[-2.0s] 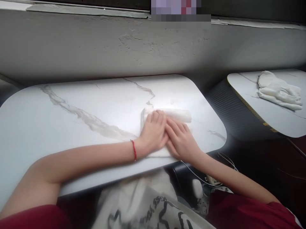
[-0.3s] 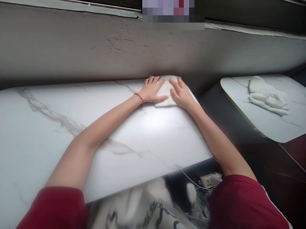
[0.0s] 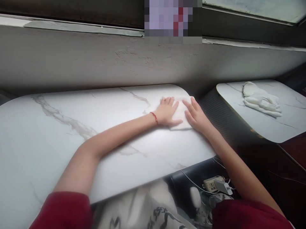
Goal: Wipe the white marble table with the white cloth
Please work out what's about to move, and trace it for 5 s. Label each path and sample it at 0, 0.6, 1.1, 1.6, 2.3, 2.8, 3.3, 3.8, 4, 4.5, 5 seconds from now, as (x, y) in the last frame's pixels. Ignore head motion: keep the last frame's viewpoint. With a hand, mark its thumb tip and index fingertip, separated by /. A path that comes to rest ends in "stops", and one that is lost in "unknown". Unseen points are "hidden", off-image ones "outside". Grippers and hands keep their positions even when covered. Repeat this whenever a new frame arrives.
folded white cloth: (180, 114) (175, 127) (151, 96) (151, 96) (150, 96) (151, 105) (156, 151) (137, 107) (130, 97) (128, 96) (128, 100)
left hand: (180, 122)/(177, 103) (178, 136)/(172, 115) (152, 101)/(148, 89) (151, 99)/(148, 88) (151, 98)/(147, 88) (152, 109)/(146, 95) (158, 161)/(154, 136) (137, 115)/(133, 99) (129, 103)/(126, 91) (127, 99)/(125, 89) (128, 103)/(126, 94)
right hand: (185, 111)/(182, 101) (179, 127)/(178, 112) (153, 96)/(152, 86) (152, 94)/(151, 84) (153, 94)/(152, 85) (153, 102)/(151, 92) (162, 150)/(158, 132) (139, 109)/(139, 96) (132, 97)/(132, 87) (129, 94)/(131, 83) (132, 100)/(130, 89)

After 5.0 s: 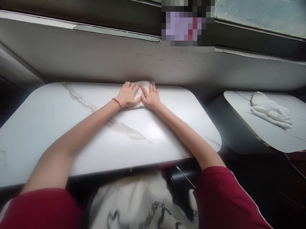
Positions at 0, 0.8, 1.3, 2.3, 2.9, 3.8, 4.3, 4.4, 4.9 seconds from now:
folded white cloth: (139, 95) (135, 133) (117, 96) (107, 93) (105, 113) (64, 147) (64, 105) (64, 101) (66, 93)
left hand: (140, 97)/(138, 89) (134, 132)/(133, 120) (116, 95)/(115, 87) (105, 91)/(104, 83) (102, 110)/(102, 102) (58, 144)/(60, 129) (58, 101)/(61, 92) (59, 96)/(60, 87) (61, 85)/(64, 82)
right hand: (143, 95)/(142, 86) (137, 133)/(134, 117) (119, 96)/(120, 86) (108, 91)/(111, 86) (107, 118)/(109, 104) (63, 146)/(62, 127) (63, 106)/(65, 92) (64, 101)/(67, 89) (65, 91)/(69, 85)

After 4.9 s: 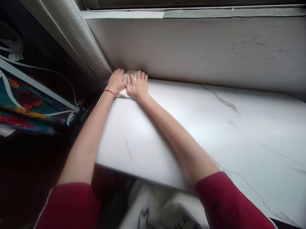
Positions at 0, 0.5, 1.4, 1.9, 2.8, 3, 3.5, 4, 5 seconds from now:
folded white cloth: (128, 84) (127, 98) (144, 110) (148, 85) (146, 85) (147, 85) (161, 127) (190, 134) (188, 92)
left hand: (126, 76)/(127, 73) (127, 96)/(127, 85) (146, 106)/(144, 93) (157, 81)/(146, 74) (152, 78)/(145, 73) (151, 80)/(144, 73) (165, 125)/(161, 106) (192, 132)/(191, 112) (190, 87)/(186, 78)
right hand: (129, 82)/(132, 76) (129, 100)/(133, 88) (148, 110)/(149, 95) (152, 83)/(150, 75) (152, 77)/(152, 73) (154, 80)/(152, 75) (170, 127)/(167, 114) (195, 134)/(193, 115) (194, 90)/(191, 80)

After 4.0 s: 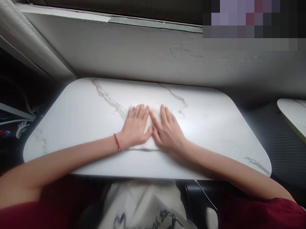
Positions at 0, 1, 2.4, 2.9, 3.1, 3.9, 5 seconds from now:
folded white cloth: (149, 128) (149, 92) (165, 113) (187, 138) (191, 121) (188, 93) (209, 131)
left hand: (150, 126)/(149, 108) (149, 88)/(146, 80) (167, 111)/(165, 98) (190, 138)/(188, 121) (195, 121)/(191, 105) (192, 90)/(190, 84) (218, 127)/(210, 120)
right hand: (152, 127)/(150, 111) (152, 89)/(150, 81) (170, 114)/(172, 104) (193, 142)/(191, 123) (198, 123)/(194, 108) (194, 93)/(193, 83) (223, 133)/(214, 118)

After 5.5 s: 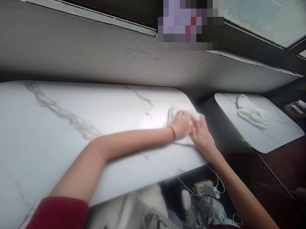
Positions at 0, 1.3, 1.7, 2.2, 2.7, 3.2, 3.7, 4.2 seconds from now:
folded white cloth: (186, 127) (172, 97) (176, 105) (194, 139) (175, 120) (157, 97) (155, 98) (156, 159)
left hand: (191, 127)/(187, 118) (172, 94)/(170, 89) (178, 104)/(174, 97) (199, 142)/(193, 128) (178, 122)/(174, 111) (153, 96)/(154, 89) (153, 99)/(153, 91) (159, 161)/(157, 141)
right hand: (191, 127)/(190, 116) (174, 95)/(173, 89) (180, 105)/(178, 96) (201, 143)/(197, 128) (179, 121)/(177, 110) (158, 96)/(159, 89) (157, 99)/(157, 91) (164, 155)/(160, 142)

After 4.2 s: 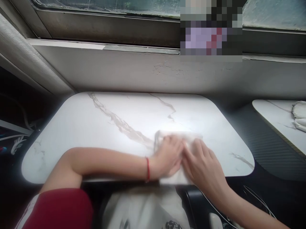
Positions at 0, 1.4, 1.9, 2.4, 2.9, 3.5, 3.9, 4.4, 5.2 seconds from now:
folded white cloth: (178, 156) (146, 102) (144, 103) (148, 126) (144, 146) (119, 109) (115, 100) (115, 100) (99, 145)
left hand: (181, 158)/(179, 140) (146, 100)/(145, 92) (144, 102)/(147, 97) (149, 131)/(150, 116) (143, 147)/(142, 132) (117, 109)/(118, 102) (112, 99)/(115, 95) (112, 99)/(115, 95) (94, 148)/(100, 136)
right hand: (186, 154)/(183, 141) (148, 99)/(147, 91) (148, 100)/(147, 95) (151, 122)/(149, 115) (146, 146)/(140, 128) (118, 110)/(114, 102) (114, 100)/(110, 94) (114, 100)/(110, 94) (96, 152)/(92, 138)

